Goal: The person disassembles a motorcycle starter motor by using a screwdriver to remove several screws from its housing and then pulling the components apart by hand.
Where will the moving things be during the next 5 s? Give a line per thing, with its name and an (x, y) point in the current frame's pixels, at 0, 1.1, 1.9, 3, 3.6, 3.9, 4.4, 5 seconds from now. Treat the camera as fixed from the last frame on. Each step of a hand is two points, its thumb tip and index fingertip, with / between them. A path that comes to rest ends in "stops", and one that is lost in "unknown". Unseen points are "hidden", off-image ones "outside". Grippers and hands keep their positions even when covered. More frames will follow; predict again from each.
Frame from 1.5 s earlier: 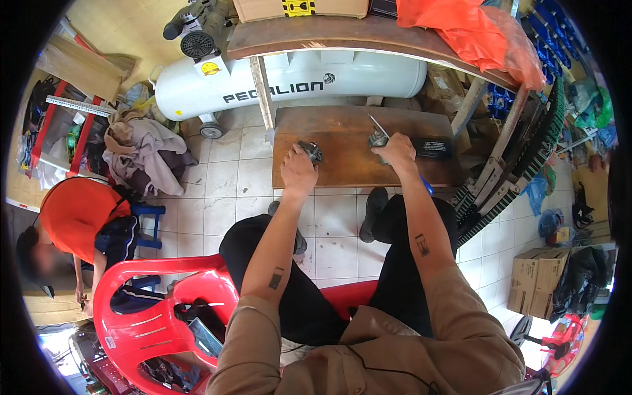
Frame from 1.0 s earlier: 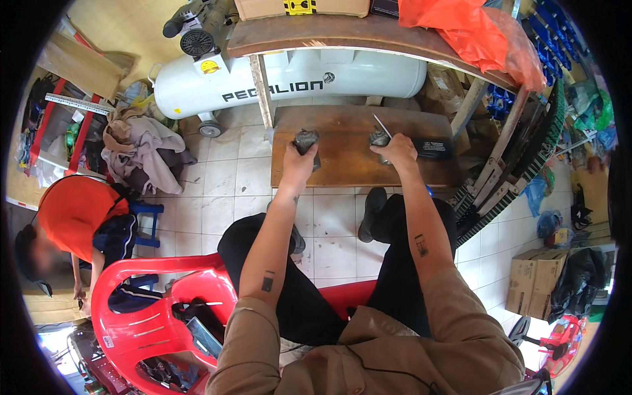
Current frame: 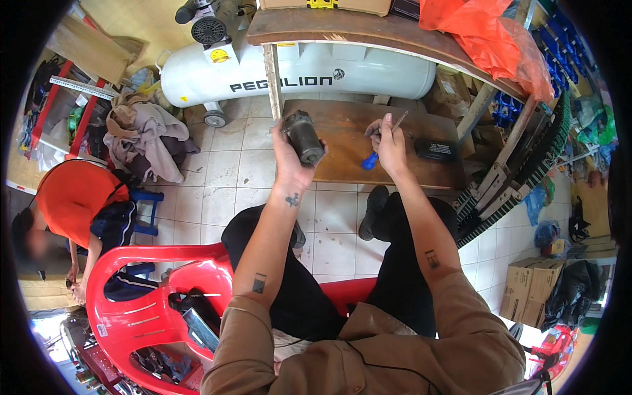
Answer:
dark cylindrical starter motor: (303, 137) (303, 136) (306, 136) (283, 132) (282, 132) (281, 133) (284, 135) (289, 137)
long blue-handled screwdriver: (385, 141) (389, 140) (381, 138) (337, 150) (336, 159) (337, 166) (335, 155) (340, 159)
left hand: (281, 120)/(305, 123) (272, 122)/(306, 121) (270, 122)/(308, 121) (247, 122)/(276, 116) (251, 124)/(279, 116) (254, 122)/(279, 117) (255, 125)/(273, 119) (262, 127)/(280, 121)
right hand: (386, 113)/(368, 137) (375, 142)/(380, 141) (370, 145)/(374, 144) (341, 154)/(345, 165) (336, 159)/(336, 178) (336, 158)/(335, 178) (337, 155)/(339, 168) (338, 158)/(343, 155)

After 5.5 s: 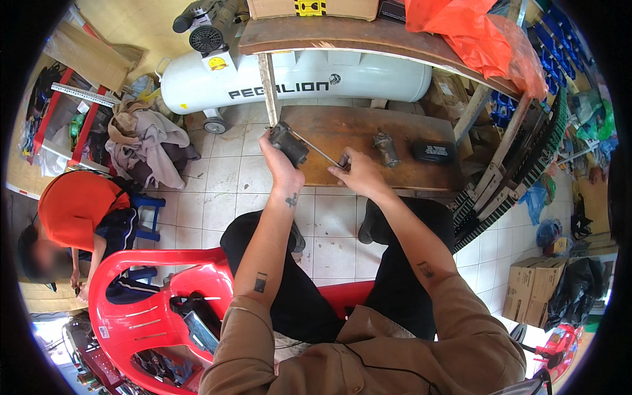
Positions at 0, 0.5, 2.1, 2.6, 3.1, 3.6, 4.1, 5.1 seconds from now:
dark cylindrical starter motor: (288, 144) (291, 146) (291, 148) (292, 146) (292, 143) (292, 133) (289, 138) (324, 160)
long blue-handled screwdriver: (338, 165) (338, 166) (339, 167) (339, 166) (338, 164) (345, 156) (345, 158) (359, 148)
left hand: (264, 132)/(283, 128) (269, 133)/(286, 130) (266, 135)/(284, 131) (265, 134)/(285, 129) (270, 128)/(286, 123) (293, 122)/(281, 113) (293, 123)/(286, 119) (332, 146)/(315, 140)
right hand: (331, 166)/(341, 165) (330, 165)/(342, 169) (335, 164)/(343, 174) (335, 165)/(344, 169) (333, 161)/(336, 168) (338, 158)/(340, 159) (337, 161)/(336, 159) (337, 155)/(343, 150)

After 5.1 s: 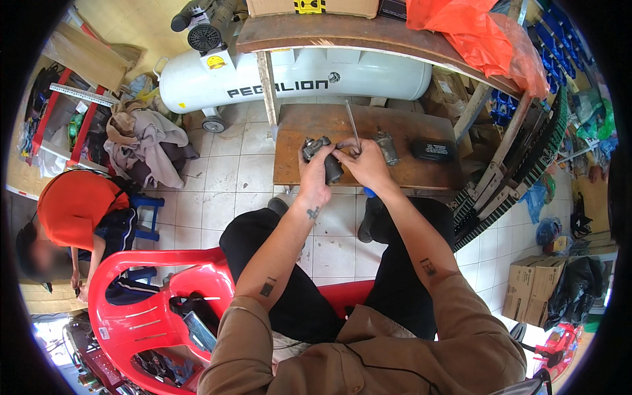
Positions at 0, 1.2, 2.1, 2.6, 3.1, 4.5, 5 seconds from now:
dark cylindrical starter motor: (323, 159) (324, 159) (325, 158) (325, 159) (326, 160) (302, 148) (301, 149)
long blue-handled screwdriver: (358, 147) (361, 148) (361, 150) (361, 150) (364, 148) (379, 138) (368, 138)
left hand: (331, 145)/(315, 139) (331, 142)/(316, 136) (331, 142)/(316, 137) (331, 141)/(318, 137) (332, 142)/(318, 138) (279, 132)/(300, 129) (277, 139)/(296, 130)
right hand: (337, 153)/(342, 149) (340, 147)/(342, 150) (338, 149)/(340, 150) (336, 151)/(337, 150) (337, 152)/(342, 151) (370, 125)/(369, 130) (359, 129)/(359, 135)

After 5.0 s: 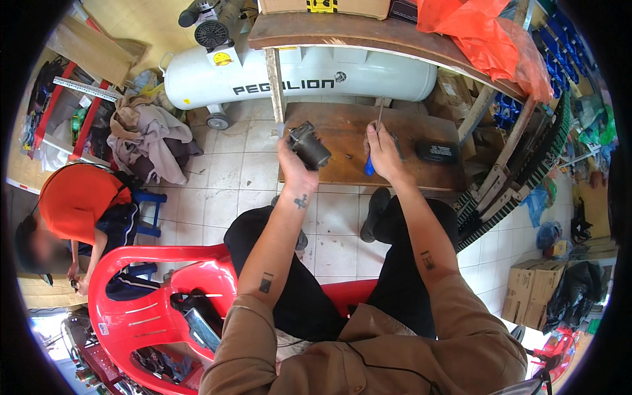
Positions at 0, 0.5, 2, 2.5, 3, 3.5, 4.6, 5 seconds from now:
dark cylindrical starter motor: (309, 146) (291, 140) (274, 133) (275, 133) (272, 136) (279, 138) (286, 141) (291, 142)
long blue-handled screwdriver: (375, 137) (357, 141) (326, 168) (328, 161) (325, 157) (325, 164) stops
left hand: (285, 135)/(305, 127) (266, 124)/(287, 125) (249, 122)/(267, 119) (250, 120)/(269, 117) (250, 122)/(258, 121) (262, 122)/(262, 124) (271, 122)/(268, 124) (276, 123)/(273, 125)
right hand: (368, 129)/(366, 134) (361, 144)/(358, 158) (339, 170)/(345, 191) (341, 170)/(348, 185) (333, 166)/(340, 170) (330, 171)/(337, 174) (327, 169)/(330, 178) (327, 167)/(334, 170)

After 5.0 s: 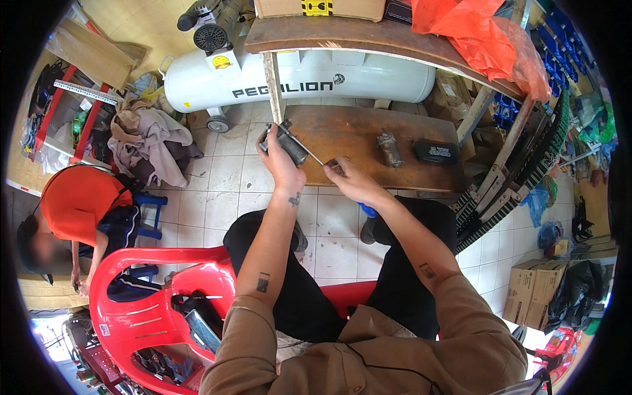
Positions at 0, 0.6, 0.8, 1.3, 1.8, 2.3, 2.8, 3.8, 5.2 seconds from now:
dark cylindrical starter motor: (287, 145) (292, 144) (289, 145) (291, 145) (293, 146) (295, 146) (296, 146) (297, 143) (329, 159)
long blue-handled screwdriver: (325, 168) (330, 168) (328, 169) (330, 170) (333, 172) (334, 172) (335, 172) (343, 169) (370, 152)
left hand: (272, 127)/(270, 129) (277, 127)/(274, 130) (274, 128)/(272, 130) (276, 128)/(273, 131) (281, 128)/(278, 130) (283, 128)/(280, 130) (283, 128)/(280, 130) (299, 127)/(292, 128) (332, 140)/(323, 142)
right hand: (324, 170)/(331, 172) (324, 171)/(331, 173) (325, 173)/(329, 178) (327, 167)/(330, 176) (326, 165)/(329, 175) (326, 161)/(325, 173) (326, 162)/(327, 173) (328, 165)/(337, 168) (342, 153)/(345, 149)

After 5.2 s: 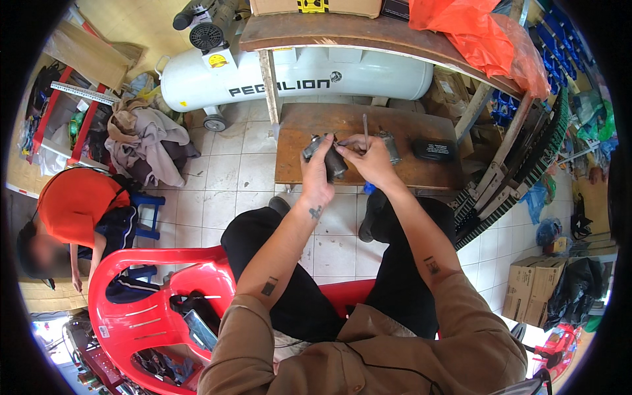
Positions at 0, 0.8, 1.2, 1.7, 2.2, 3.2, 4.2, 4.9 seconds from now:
dark cylindrical starter motor: (327, 157) (302, 149) (302, 148) (302, 149) (303, 150) (300, 148) (309, 136) (313, 137)
long blue-handled screwdriver: (367, 150) (357, 160) (359, 160) (360, 160) (357, 161) (367, 149) (371, 132) (348, 134)
small dark screw: (338, 144) hidden hidden hidden hidden (341, 158) stops
left hand: (329, 138)/(320, 140) (294, 129)/(289, 131) (294, 129)/(291, 131) (293, 129)/(290, 131) (295, 129)/(290, 132) (277, 133)/(294, 129) (280, 121)/(308, 118) (282, 118)/(304, 121)
right hand: (340, 151)/(343, 147) (341, 164)/(347, 160) (341, 166)/(351, 152) (342, 167)/(352, 154) (343, 163)/(348, 152) (349, 137)/(356, 148) (360, 142)/(365, 152) (356, 136)/(355, 163)

